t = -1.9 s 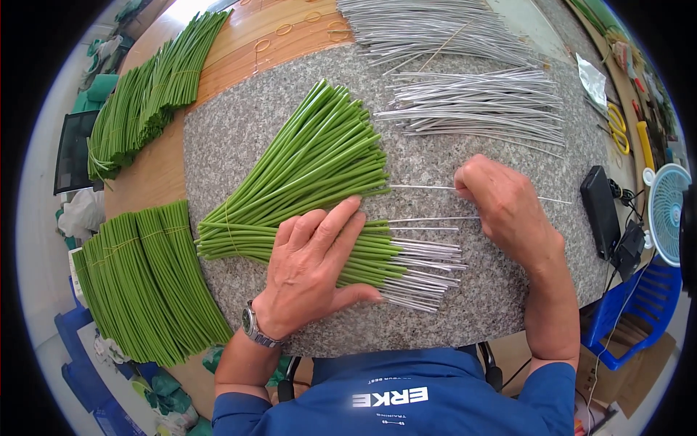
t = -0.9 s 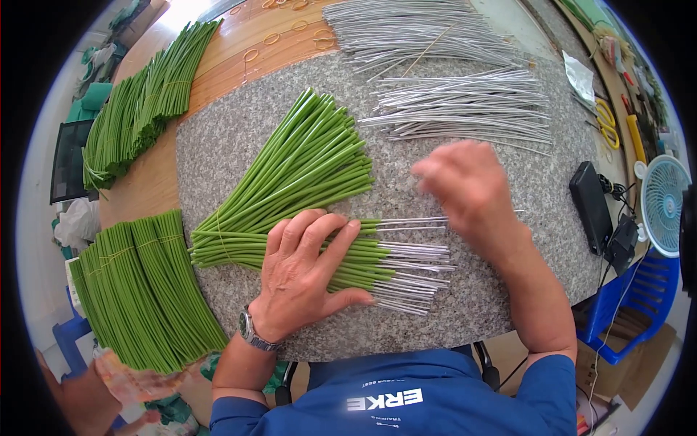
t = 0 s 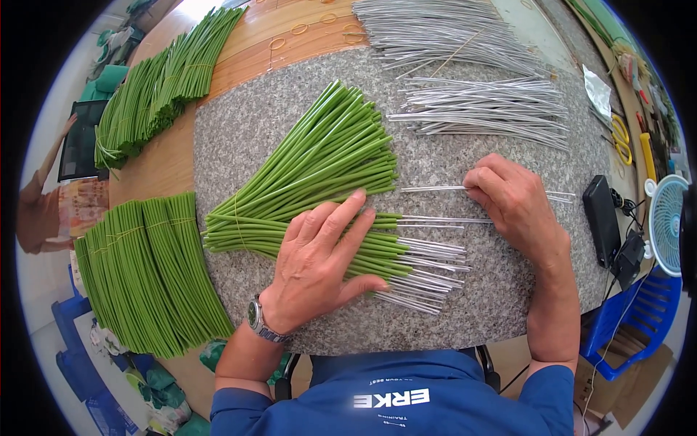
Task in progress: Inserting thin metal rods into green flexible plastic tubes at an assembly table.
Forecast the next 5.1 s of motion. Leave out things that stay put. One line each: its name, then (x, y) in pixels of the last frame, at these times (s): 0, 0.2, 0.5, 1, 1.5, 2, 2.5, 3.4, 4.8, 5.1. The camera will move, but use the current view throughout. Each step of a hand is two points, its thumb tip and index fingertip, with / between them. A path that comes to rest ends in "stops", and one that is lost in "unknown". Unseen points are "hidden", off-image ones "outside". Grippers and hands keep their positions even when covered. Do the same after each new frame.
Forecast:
small bunch of metal rods: (487, 191) (486, 190) (480, 189) (469, 193) (484, 186) (484, 186) (485, 188) (431, 254) (467, 201) (438, 218)
right hand: (472, 189)/(474, 185) (475, 190)/(478, 186) (480, 189)/(481, 187) (458, 195)/(474, 187) (472, 188)/(481, 184) (470, 190)/(480, 184) (473, 190)/(481, 186) (416, 263)/(417, 254) (453, 205)/(464, 199) (421, 226)/(428, 218)

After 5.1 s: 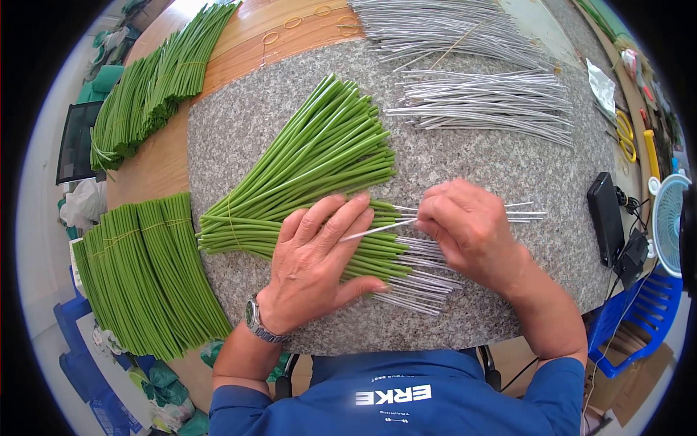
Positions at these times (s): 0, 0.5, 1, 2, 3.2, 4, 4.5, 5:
small bunch of metal rods: (438, 217) (489, 191) (486, 191) (458, 211) hidden hidden hidden hidden
small bunch of metal rods: hidden hidden hidden hidden hidden (485, 141) (499, 187) (492, 189)
right hand: (421, 225)/(427, 216) (469, 193)/(472, 189) (464, 194)/(470, 192) (436, 215)/(414, 187) (489, 144)/(489, 112) (502, 144)/(492, 135) (509, 193)/(496, 180) (503, 196)/(488, 183)

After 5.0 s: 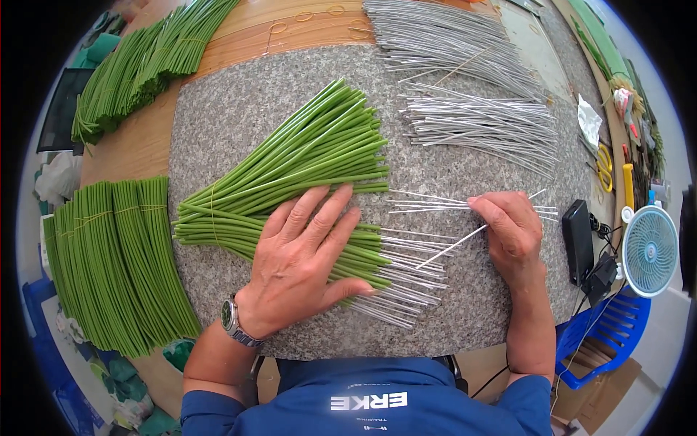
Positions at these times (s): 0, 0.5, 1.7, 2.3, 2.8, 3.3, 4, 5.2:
small bunch of metal rods: (475, 206) (477, 205) (467, 217) (480, 209) (477, 209) (476, 209) (444, 242) (476, 202)
right hand: (484, 213)/(473, 199) (483, 214)/(473, 200) (480, 229)/(469, 211) (492, 222)/(483, 202) (490, 222)/(480, 203) (485, 221)/(477, 204) (446, 244)/(437, 231) (480, 209)/(474, 192)

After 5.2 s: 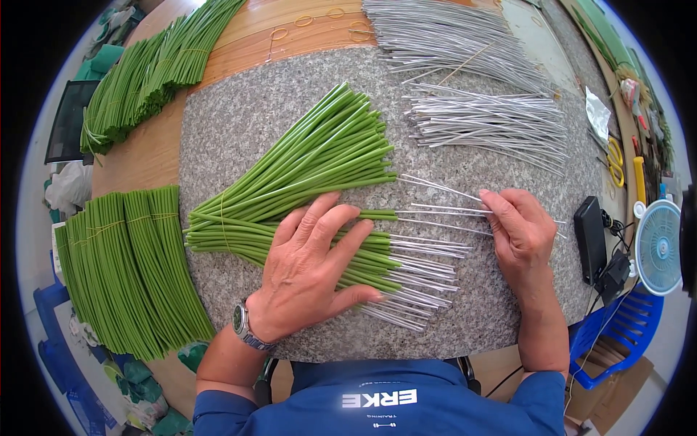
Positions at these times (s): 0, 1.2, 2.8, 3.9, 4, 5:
small bunch of metal rods: (486, 202) (487, 197) (484, 203) (474, 233) (470, 231) (470, 196)
left hand: (382, 300)/(364, 225) (381, 300)/(365, 225) (379, 299)/(364, 230) (390, 297)/(376, 227) (388, 293)/(375, 224) (376, 286)/(366, 221)
right hand: (490, 209)/(484, 192) (481, 205)/(481, 189) (488, 213)/(476, 196) (479, 221)/(466, 195) (468, 229)/(455, 207) (477, 206)/(461, 188)

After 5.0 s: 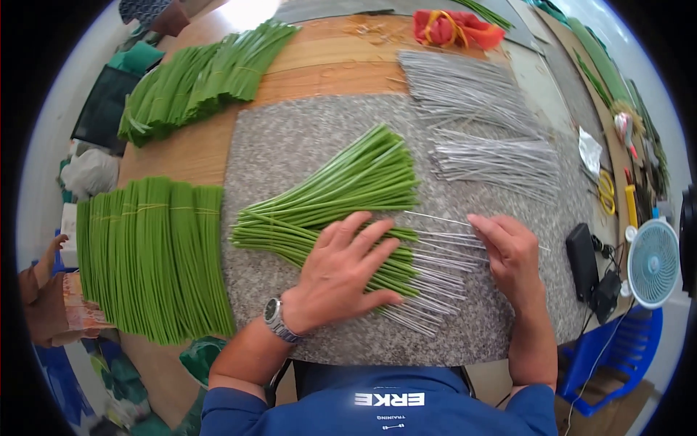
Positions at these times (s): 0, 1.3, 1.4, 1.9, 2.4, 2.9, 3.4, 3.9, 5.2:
fanned bundle of green tubes: (340, 218) (343, 221) (343, 221) (343, 221) (343, 222) (345, 218) (344, 219) (342, 221) (343, 232)
small bunch of metal rods: (478, 227) (491, 230) (492, 232) (488, 234) (485, 233) (458, 241) (464, 238) (439, 240) hidden
left hand: (397, 300)/(394, 243) (397, 308)/(392, 247) (397, 307)/(392, 246) (398, 307)/(391, 247) (398, 308)/(392, 247) (389, 303)/(390, 250) (388, 307)/(389, 248) (390, 310)/(391, 249) (386, 284)/(376, 244)
right hand: (484, 235)/(472, 219) (489, 238)/(481, 224) (490, 239)/(483, 225) (486, 242)/(477, 228) (484, 241)/(474, 228) (437, 257)/(421, 238) (495, 264)/(516, 224) (491, 227)/(499, 200) (491, 191)/(496, 190)

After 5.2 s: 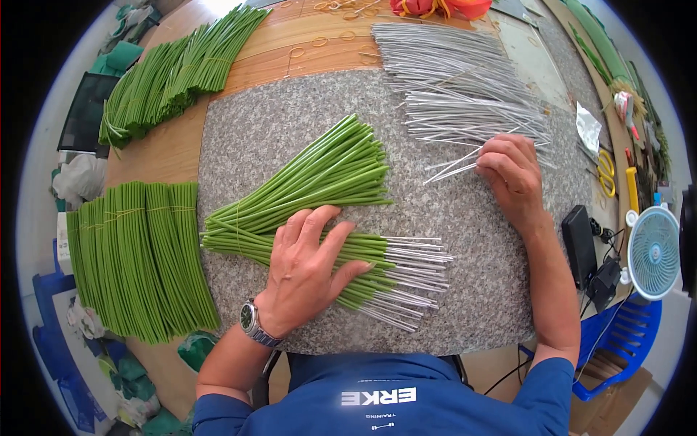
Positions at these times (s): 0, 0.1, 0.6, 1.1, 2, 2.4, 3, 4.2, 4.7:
small bunch of metal rods: (479, 161) (483, 164) (482, 142) (481, 190) (472, 211) (462, 213) hidden hidden hidden
thin metal rod: hidden hidden hidden (468, 189) (468, 189) (468, 189) (475, 192) (564, 211) (447, 190)
left hand: (363, 268)/(349, 226) (362, 269)/(350, 228) (363, 254)/(352, 214) (365, 257)/(355, 218) (366, 261)/(353, 217) (366, 262)/(353, 217) (368, 271)/(361, 231) (315, 218)/(312, 190) (309, 213)/(310, 198)
right hand: (476, 166)/(482, 164) (479, 166)/(486, 166) (479, 139)/(470, 131) (468, 191)/(470, 189) (458, 218)/(445, 204) (442, 223)/(426, 208) (426, 183)/(417, 158) (571, 218)/(577, 186) (467, 193)/(452, 178)

